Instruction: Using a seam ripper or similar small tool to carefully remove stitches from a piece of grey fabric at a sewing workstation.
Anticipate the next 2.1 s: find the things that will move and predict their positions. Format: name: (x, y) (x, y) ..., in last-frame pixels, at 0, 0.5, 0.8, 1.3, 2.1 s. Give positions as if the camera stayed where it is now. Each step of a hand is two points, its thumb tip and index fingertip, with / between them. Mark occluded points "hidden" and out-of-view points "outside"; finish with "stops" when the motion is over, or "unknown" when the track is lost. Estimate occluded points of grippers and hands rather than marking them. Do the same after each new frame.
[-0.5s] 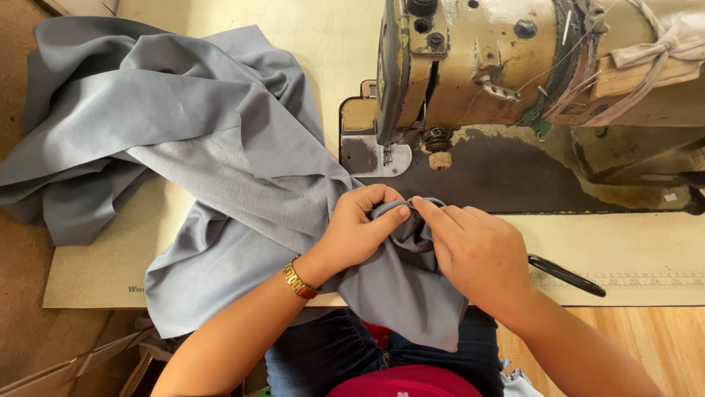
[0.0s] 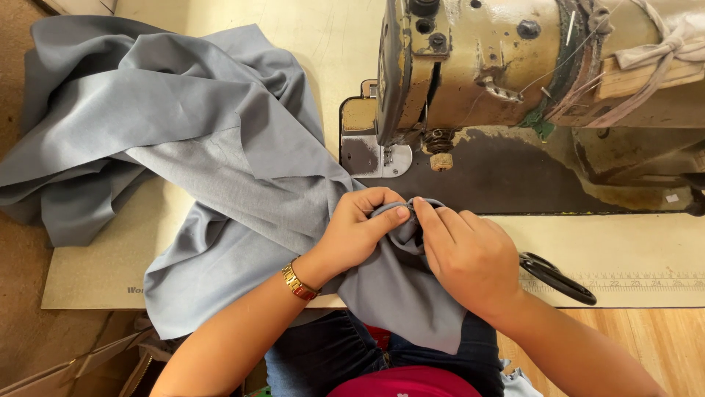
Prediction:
black-handled scissors: (533, 266) (549, 279) (549, 270) (537, 273) (544, 257)
left hand: (407, 208)/(407, 218) (410, 212)/(409, 222) (410, 210)/(409, 220) (407, 208)/(406, 222) (416, 221)/(415, 226)

